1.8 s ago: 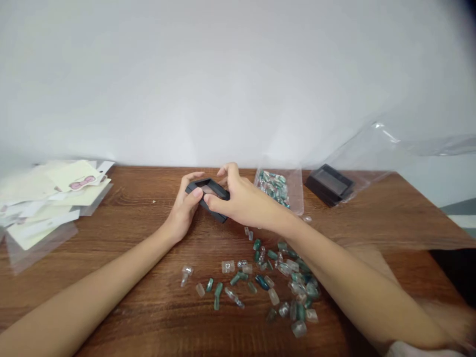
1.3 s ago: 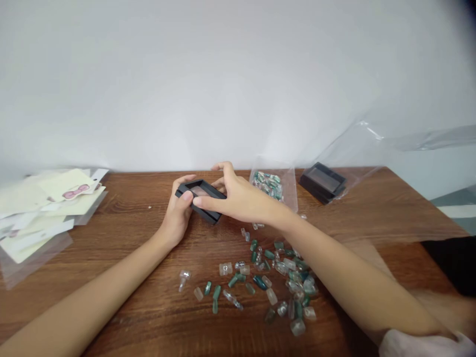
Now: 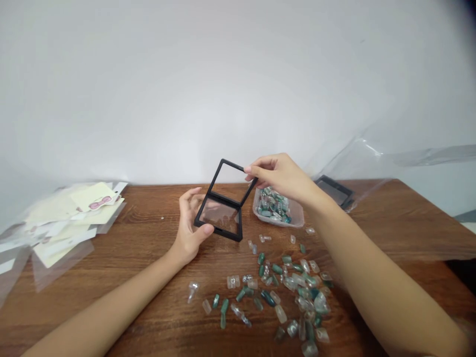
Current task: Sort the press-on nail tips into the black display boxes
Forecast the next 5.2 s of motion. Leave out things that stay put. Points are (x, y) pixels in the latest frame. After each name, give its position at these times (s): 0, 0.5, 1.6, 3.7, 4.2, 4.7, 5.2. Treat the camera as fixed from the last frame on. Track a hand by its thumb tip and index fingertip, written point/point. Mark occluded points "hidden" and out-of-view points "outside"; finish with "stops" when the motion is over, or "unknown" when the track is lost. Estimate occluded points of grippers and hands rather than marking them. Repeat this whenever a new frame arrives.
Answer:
black hinged display box: (225, 201) (226, 200) (223, 216) (213, 204) stops
left hand: (210, 225)/(199, 190) (216, 226)/(199, 190) (224, 222)/(194, 186) (232, 231)/(210, 194) (232, 229)/(202, 190) (231, 227)/(196, 183) (231, 227)/(198, 184)
right hand: (241, 168)/(246, 178) (246, 172)/(246, 177) (232, 190)/(228, 192) unknown

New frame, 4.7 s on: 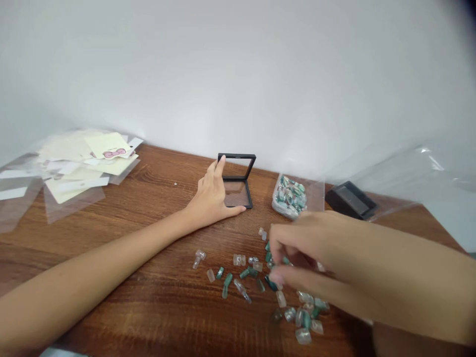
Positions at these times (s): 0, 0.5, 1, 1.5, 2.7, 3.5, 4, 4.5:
left hand: (244, 209)/(222, 156) (244, 210)/(223, 157) (243, 207)/(223, 158) (241, 208)/(226, 158) (243, 212)/(231, 163) stops

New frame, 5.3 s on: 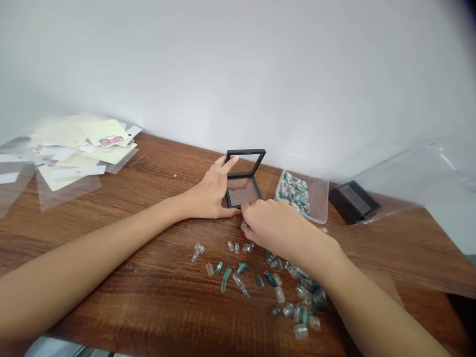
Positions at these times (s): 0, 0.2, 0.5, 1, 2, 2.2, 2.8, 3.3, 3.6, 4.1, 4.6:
black hinged display box: (243, 178) (244, 179) (249, 183) (253, 185) (246, 182) stops
clear jeweled nail tip: (244, 225) (244, 222) (245, 208) (239, 204) (235, 200) stops
clear glitter nail tip: hidden hidden hidden hidden hidden hidden hidden (234, 243) (230, 244) (240, 218) (246, 204)
left hand: (238, 211)/(236, 156) (235, 216)/(233, 154) (234, 219)/(236, 155) (234, 220)/(244, 161) (238, 215)/(242, 160) (237, 213)/(242, 161) (237, 214)/(244, 162) (237, 213)/(244, 162) (237, 213)/(244, 163) (236, 214)/(244, 165) (236, 217)/(246, 168)
right hand: (252, 220)/(253, 223) (252, 218)/(252, 221) (253, 205)/(253, 207) (247, 204)/(247, 204) (238, 238)/(236, 242) (241, 228)/(243, 232) (244, 234)/(242, 239) (243, 238)/(237, 248) (238, 238)/(237, 241) (248, 218)/(251, 221) (252, 202)/(254, 205)

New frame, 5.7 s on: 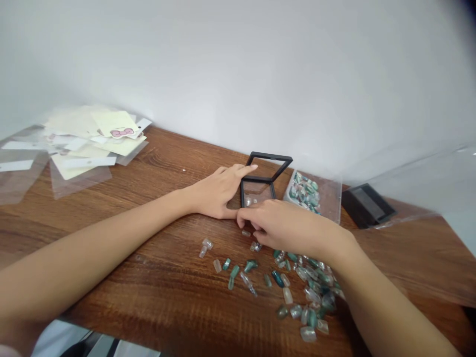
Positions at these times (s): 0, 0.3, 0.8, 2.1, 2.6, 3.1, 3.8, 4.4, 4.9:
translucent pink nail tip: (246, 233) (246, 233) (246, 236) (260, 202) stops
translucent nude nail tip: (217, 266) (217, 266) (217, 266) (217, 266) (217, 266) (217, 266) (217, 266) (217, 266) (222, 253)
right hand: (262, 229)/(247, 232) (258, 229)/(247, 236) (257, 234)/(250, 237) (269, 202)/(268, 205) (271, 202)/(269, 202) (269, 200)/(268, 203) (263, 239)/(269, 241) (225, 259)/(226, 257) (229, 238)/(227, 243)

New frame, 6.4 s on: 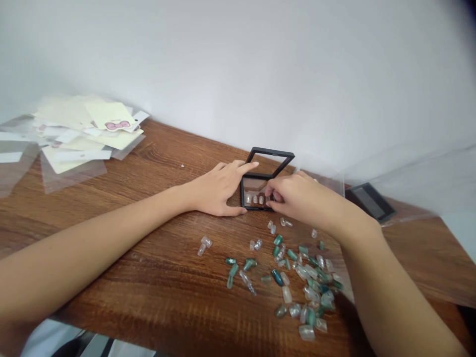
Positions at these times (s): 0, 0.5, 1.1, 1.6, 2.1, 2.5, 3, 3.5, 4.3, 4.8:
small clear glitter nail tip: (257, 244) (257, 244) (257, 244) (257, 244) (257, 244) (257, 244) (256, 228) (263, 214) (272, 197) (272, 198)
right hand: (275, 199)/(270, 199) (276, 199)/(272, 199) (278, 222)/(278, 222) (276, 220)/(276, 220) (279, 220)/(279, 225) (263, 224)/(263, 221) (266, 221)/(263, 226) (267, 217)/(266, 224) (281, 195)/(280, 196) (283, 196)/(280, 196)

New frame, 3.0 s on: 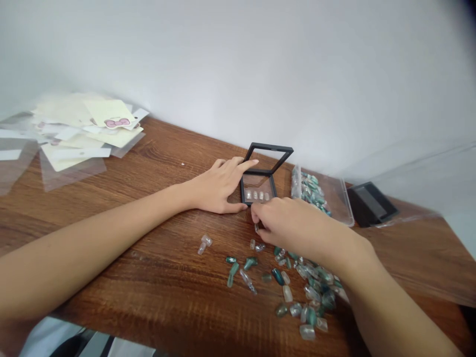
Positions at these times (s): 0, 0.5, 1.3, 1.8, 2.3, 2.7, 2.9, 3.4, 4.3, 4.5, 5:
small clear glitter nail tip: (257, 227) (264, 213) (273, 196) stops
left hand: (247, 208)/(256, 161) (247, 208)/(257, 161) (246, 208)/(256, 161) (246, 208)/(255, 160) (247, 208)/(257, 161) (245, 205)/(255, 163) (245, 205)/(256, 163) (244, 204)/(252, 171) (244, 204)/(251, 170) (244, 204)/(253, 167) (244, 203)/(255, 164)
right hand: (267, 220)/(264, 225) (268, 216)/(267, 223) (283, 194)/(281, 195) (284, 195)/(281, 195) (298, 190)/(295, 188) (346, 274)/(338, 273) (340, 305)/(331, 294) (349, 286)/(340, 269) (335, 275)/(325, 259) (335, 275)/(327, 264) (340, 242)/(337, 251)

